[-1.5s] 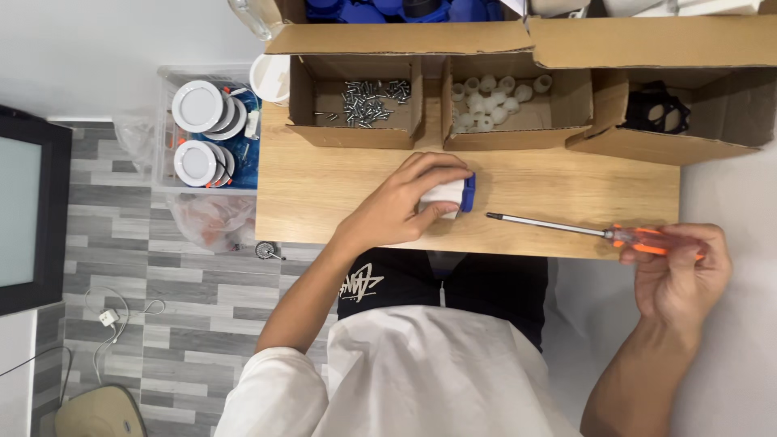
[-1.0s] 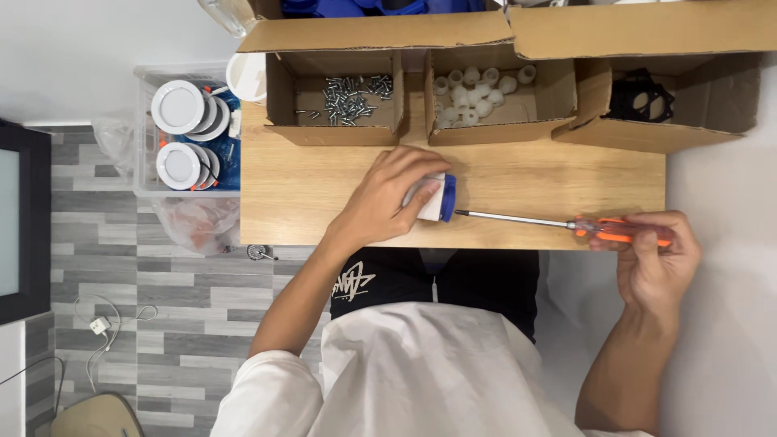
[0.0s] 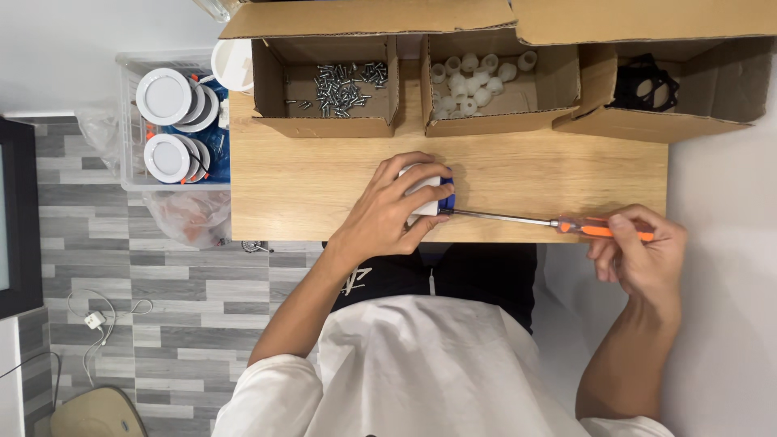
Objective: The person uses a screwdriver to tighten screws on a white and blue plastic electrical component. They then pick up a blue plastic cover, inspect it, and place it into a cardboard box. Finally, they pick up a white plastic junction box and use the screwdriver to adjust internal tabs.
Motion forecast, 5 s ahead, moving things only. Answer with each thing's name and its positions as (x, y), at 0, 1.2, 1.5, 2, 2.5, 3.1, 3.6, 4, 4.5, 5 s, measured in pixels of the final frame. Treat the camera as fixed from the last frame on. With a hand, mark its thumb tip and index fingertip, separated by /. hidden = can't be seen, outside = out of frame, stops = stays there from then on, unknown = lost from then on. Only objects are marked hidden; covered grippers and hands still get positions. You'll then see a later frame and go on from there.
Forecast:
left hand: (446, 213)/(450, 191) (442, 211)/(448, 193) (439, 211)/(448, 193) (442, 209)/(447, 193) (445, 207)/(449, 194) (430, 211)/(448, 193) (434, 210)/(449, 194) (442, 206)/(445, 196) (435, 209)/(446, 196) (434, 208)/(444, 196)
right hand: (613, 213)/(604, 238) (602, 233)/(611, 219) (624, 229)/(605, 204) (603, 237)/(620, 222) (596, 234)/(606, 220) (604, 219)/(599, 212) (598, 226)/(598, 202) (599, 226)/(614, 213) (607, 211)/(604, 209) (599, 227)/(600, 200)

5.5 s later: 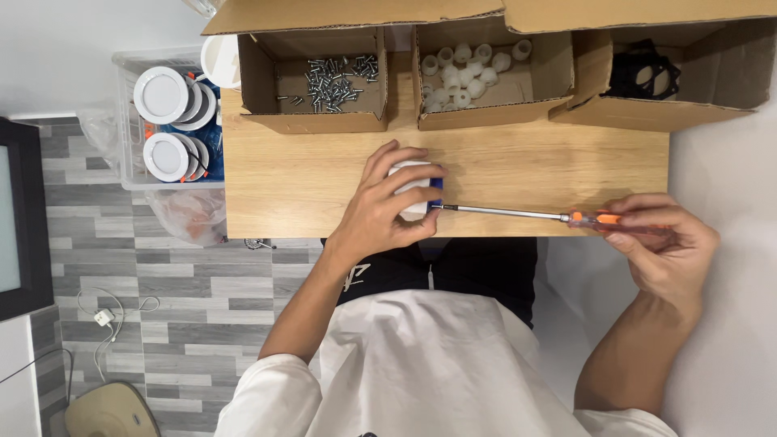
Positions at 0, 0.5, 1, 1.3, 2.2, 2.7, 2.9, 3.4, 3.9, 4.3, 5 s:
orange-handled screwdriver: (572, 218) (593, 217) (593, 215) (595, 206) (576, 207) (565, 205) (563, 206) (558, 208) (558, 203) stops
small silver screw: (438, 206) (430, 187) (330, 66) hidden hidden hidden hidden hidden hidden hidden hidden
left hand: (443, 207)/(438, 199) (423, 192)/(423, 192) (333, 67)/(325, 80) (404, 183)/(397, 177) (412, 167)/(422, 152) (437, 206)/(432, 172) (438, 206)/(432, 175) (435, 205)/(440, 177) stops
right hand: (610, 235)/(625, 222) (634, 234)/(655, 224) (636, 231)/(652, 221) (638, 225)/(651, 213) (633, 212)/(642, 207) (624, 208)/(631, 201) (620, 207)/(627, 200) (610, 202)/(603, 210) (599, 217)/(610, 197) (602, 217)/(602, 187) (580, 221)/(602, 187)

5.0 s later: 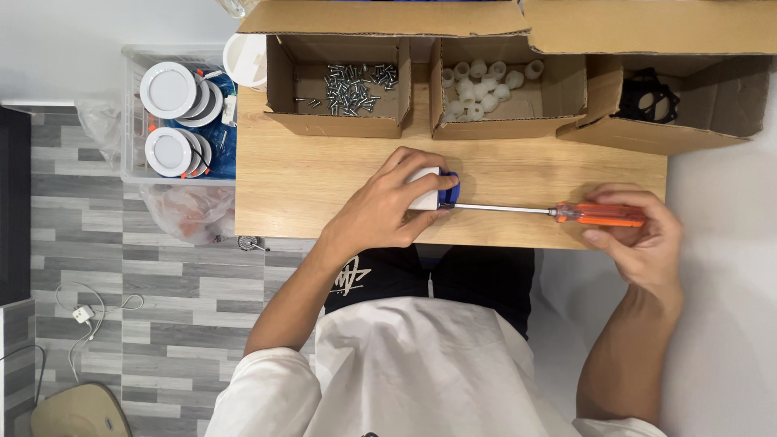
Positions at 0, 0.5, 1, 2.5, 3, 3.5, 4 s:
right hand: (582, 233)/(603, 201) (593, 225)/(601, 209) (603, 207)/(592, 210) (595, 228)/(608, 214) (604, 212)/(595, 222) (591, 234)/(602, 205) (594, 232)/(609, 215)

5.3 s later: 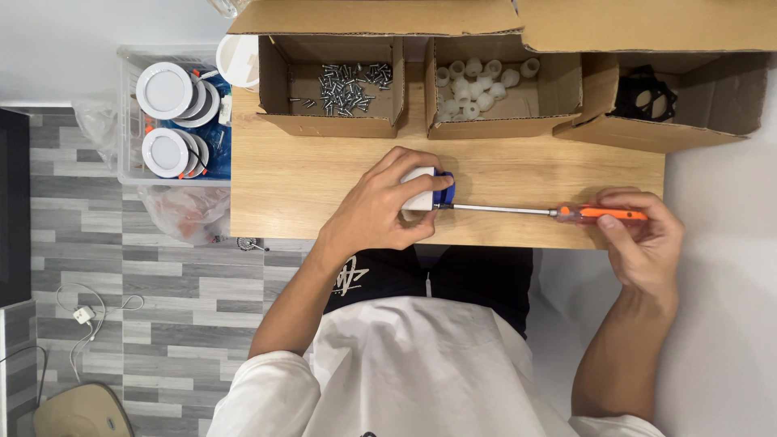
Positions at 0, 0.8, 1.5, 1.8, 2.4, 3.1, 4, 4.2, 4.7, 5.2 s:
orange-handled screwdriver: (560, 212) (562, 216) (563, 214) (570, 215) (567, 216) (576, 214) (587, 218) (581, 224) (569, 220) (557, 221)
small silver screw: hidden (438, 208) (440, 208) (443, 206) (439, 203) (422, 156) hidden hidden hidden hidden
left hand: (427, 209)/(448, 186) (426, 208)/(448, 185) (429, 209)/(447, 186) (431, 209)/(445, 185) (433, 202)/(452, 176) (412, 162)/(420, 152) (434, 208)/(446, 184) (431, 194)/(441, 169) (442, 216)/(439, 175) (448, 226)/(444, 179)
right hand: (603, 217)/(607, 204) (600, 226)/(618, 206) (602, 220)/(616, 200) (611, 220)/(623, 204) (607, 225)/(613, 215) (615, 224)/(620, 216) (633, 234)/(638, 222) (637, 234)/(637, 221) (628, 226)/(623, 219) (615, 226)/(609, 218)

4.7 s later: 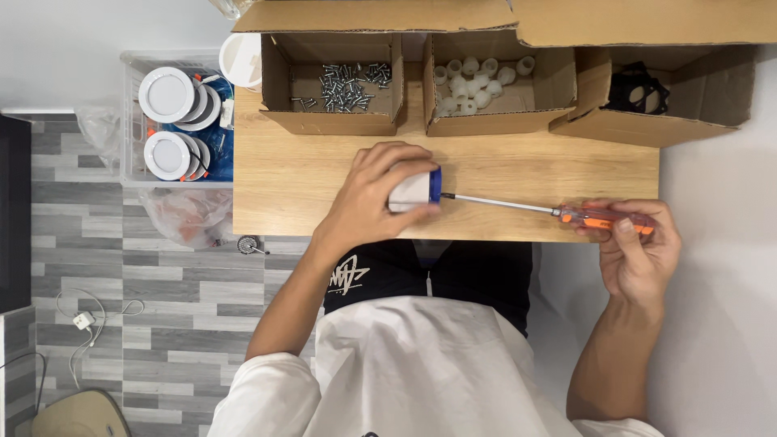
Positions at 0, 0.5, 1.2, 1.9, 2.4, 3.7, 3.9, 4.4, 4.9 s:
orange-handled screwdriver: (563, 214) (551, 215) stops
right hand: (621, 218)/(616, 212) (608, 218)/(602, 210) (589, 217)/(582, 212) (594, 205)/(572, 206) (579, 227)/(593, 218) (579, 220)/(586, 207) (578, 227)/(596, 210) (576, 223)/(579, 210) (571, 239)/(594, 217)

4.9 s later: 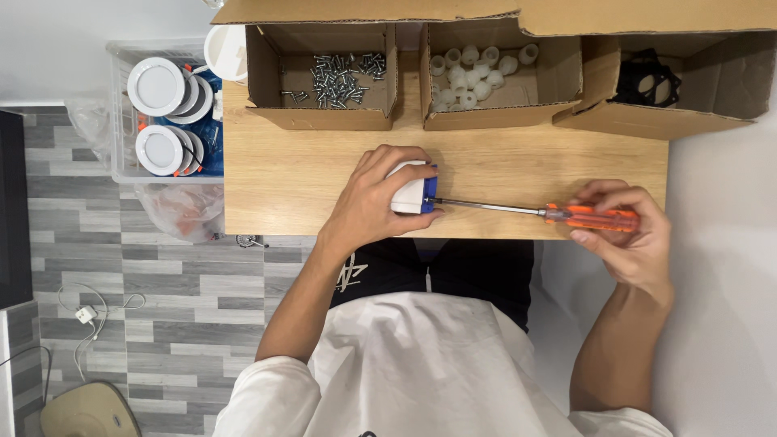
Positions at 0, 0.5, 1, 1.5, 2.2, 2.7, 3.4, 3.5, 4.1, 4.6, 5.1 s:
orange-handled screwdriver: (549, 212) (548, 213) (549, 217) (552, 209) (553, 213) (564, 214) (577, 195) (574, 187) (549, 178) (543, 172) (543, 172)
small silver screw: (431, 200) (431, 200) (431, 199) (432, 200) (430, 202) (435, 193) (408, 172) (391, 142) hidden hidden hidden
left hand: (443, 211)/(433, 174) (443, 212)/(433, 175) (444, 211)/(432, 174) (443, 212)/(433, 175) (443, 212)/(434, 175) (441, 215)/(435, 173) (402, 181)/(405, 175) (387, 151)/(386, 149) (381, 149)/(364, 148) (430, 200)/(431, 182) (423, 197)/(420, 176)
right hand: (575, 236)/(600, 213) (578, 226)/(600, 211) (597, 207)/(593, 213) (584, 226)/(611, 202) (584, 231)/(608, 230) (592, 235)/(621, 238) (605, 216)/(633, 209) (600, 210)/(630, 202) (563, 199)/(581, 184) (460, 217)/(478, 164) (419, 215)/(434, 156)

